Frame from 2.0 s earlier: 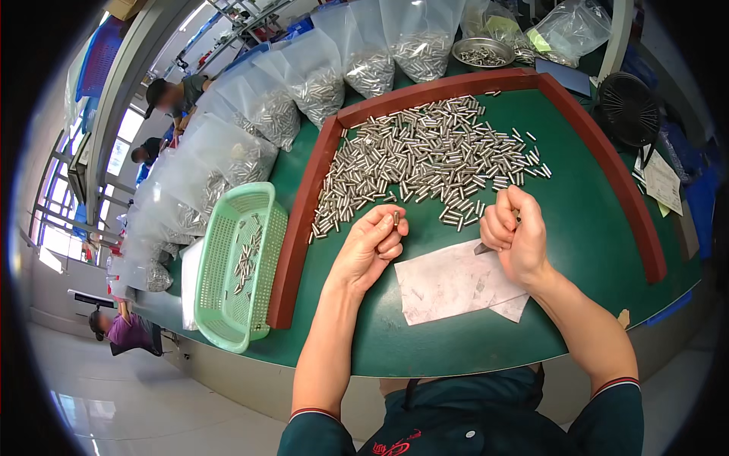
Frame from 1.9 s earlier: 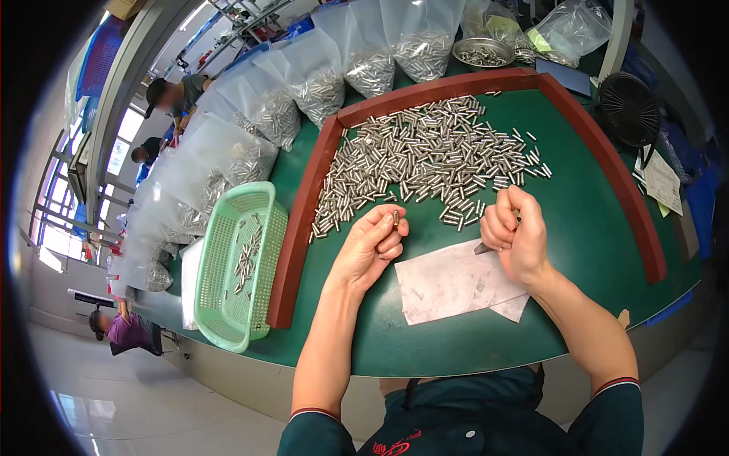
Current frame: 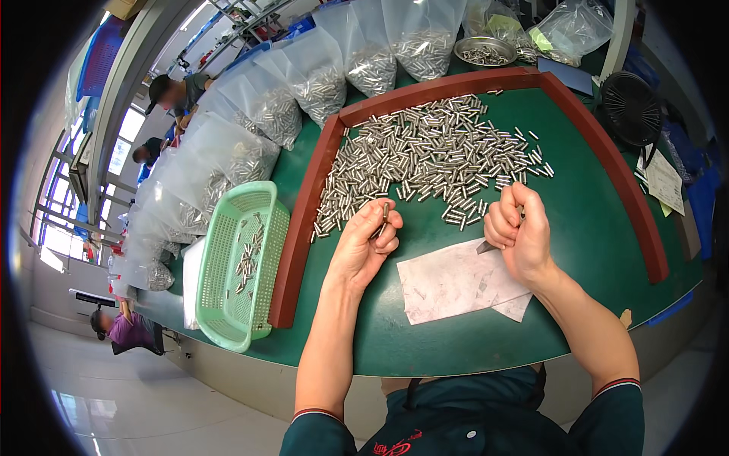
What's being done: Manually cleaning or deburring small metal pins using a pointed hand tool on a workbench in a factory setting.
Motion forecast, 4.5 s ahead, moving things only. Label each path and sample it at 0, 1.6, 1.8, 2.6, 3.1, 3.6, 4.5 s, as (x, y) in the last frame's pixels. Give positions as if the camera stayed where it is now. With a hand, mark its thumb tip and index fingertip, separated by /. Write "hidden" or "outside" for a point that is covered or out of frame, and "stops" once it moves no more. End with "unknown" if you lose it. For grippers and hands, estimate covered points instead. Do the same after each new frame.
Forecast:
pointed metal deburring tool: (485, 246) hidden (485, 248) (475, 264) (473, 265) (474, 261) (471, 267)
small metal pin: hidden (398, 214) (401, 216) (458, 273) (457, 273) (460, 273) (422, 231)
left hand: (373, 206)/(385, 205) (391, 215)/(397, 213) (400, 221)/(406, 220) (450, 278)/(443, 277) (450, 279)/(442, 276) (452, 279)/(444, 278) (414, 228)/(424, 228)

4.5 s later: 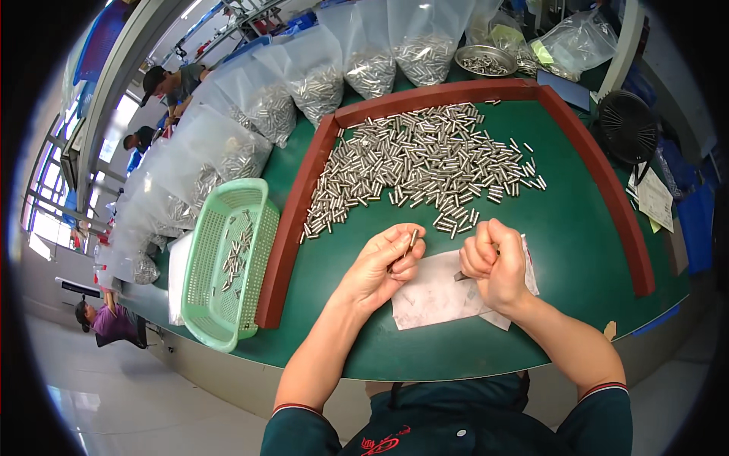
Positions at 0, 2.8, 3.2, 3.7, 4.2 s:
small metal pin: hidden (375, 209) (441, 276) (443, 280) hidden
left hand: (406, 235)/(416, 235) (369, 212)/(363, 208) (431, 278)/(424, 280) (433, 284)/(428, 283) unknown

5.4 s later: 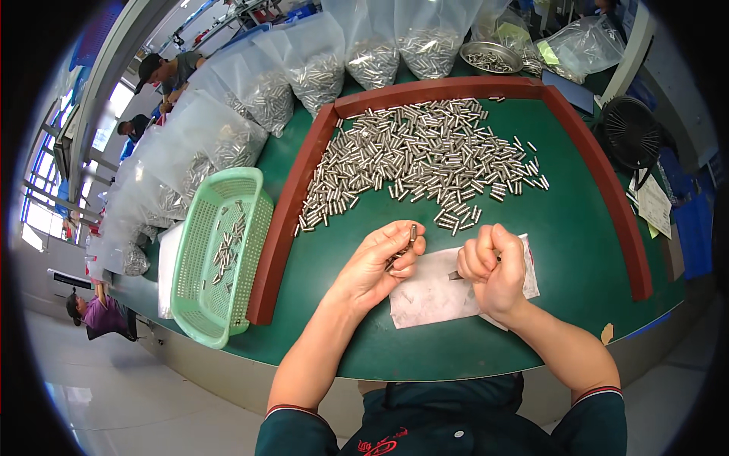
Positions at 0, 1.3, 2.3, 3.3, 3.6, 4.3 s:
small metal pin: hidden (362, 201) (397, 215) (446, 277) stops
left hand: (406, 229)/(416, 233) (361, 209)/(353, 205) (391, 223)/(396, 218) (437, 283)/(437, 277) stops

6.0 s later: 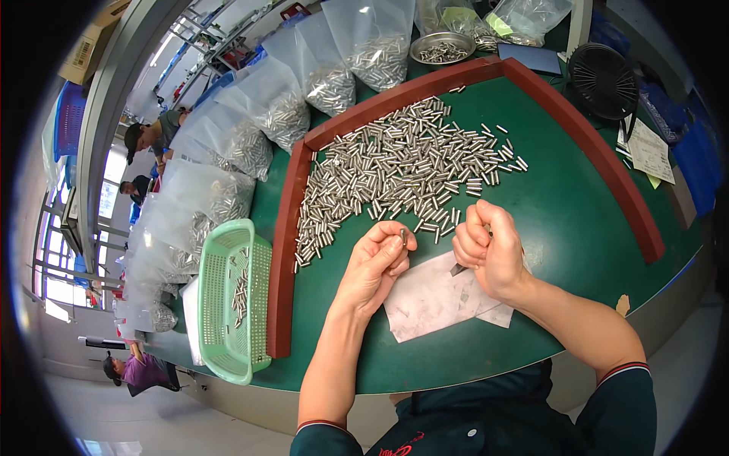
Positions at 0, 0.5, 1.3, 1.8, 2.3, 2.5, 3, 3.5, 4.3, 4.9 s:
small metal pin: hidden hidden (419, 229) (403, 232) (402, 233) (408, 239) (436, 278) stops
left hand: (396, 237)/(401, 233) (394, 234)/(404, 230) (415, 239)/(409, 233) (397, 233)/(398, 232) (394, 232)/(401, 229) (404, 241)/(410, 240) (434, 285)/(423, 278) stops

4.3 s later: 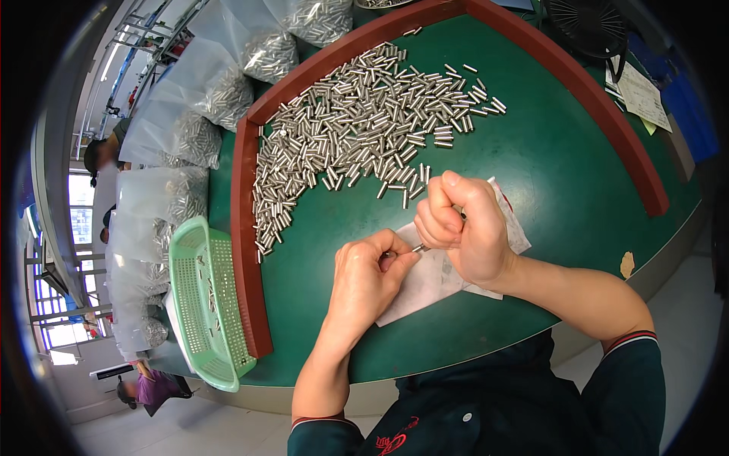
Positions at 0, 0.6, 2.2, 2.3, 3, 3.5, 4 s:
pointed metal deburring tool: (425, 246) (425, 243) (433, 237) stops
small metal pin: (417, 249) (418, 248) (366, 203) (365, 203) hidden hidden hidden
small metal pin: hidden hidden hidden hidden hidden (403, 194) (364, 197)
left hand: (407, 257)/(399, 257) (406, 254)/(399, 255) (356, 208)/(353, 207) (358, 209)/(355, 207) (341, 192)/(361, 205) (398, 197)/(384, 203) (347, 196)/(353, 197)
right hand: (443, 173)/(459, 226) (439, 166)/(455, 219) (448, 158)/(467, 205) stops

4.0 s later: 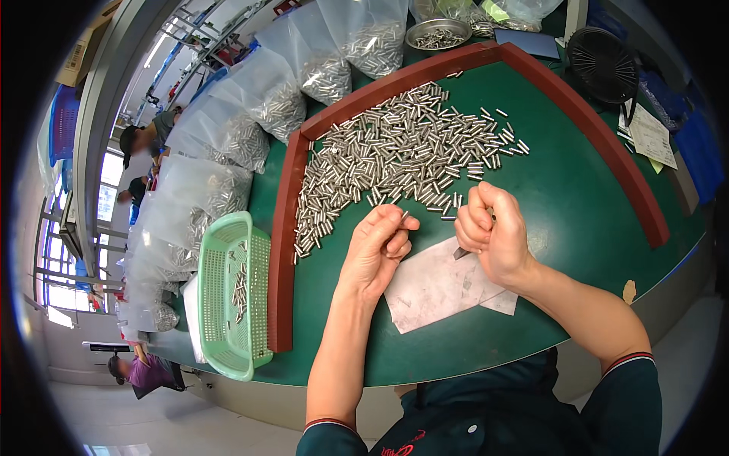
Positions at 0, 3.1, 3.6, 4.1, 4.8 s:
bunch of small metal pins: (387, 242) (374, 214) (384, 239) (382, 243) (376, 245)
left hand: (389, 213)/(394, 215) (373, 214)/(378, 213) (377, 212)/(398, 210) (375, 213)/(396, 211) (395, 207)/(385, 207)

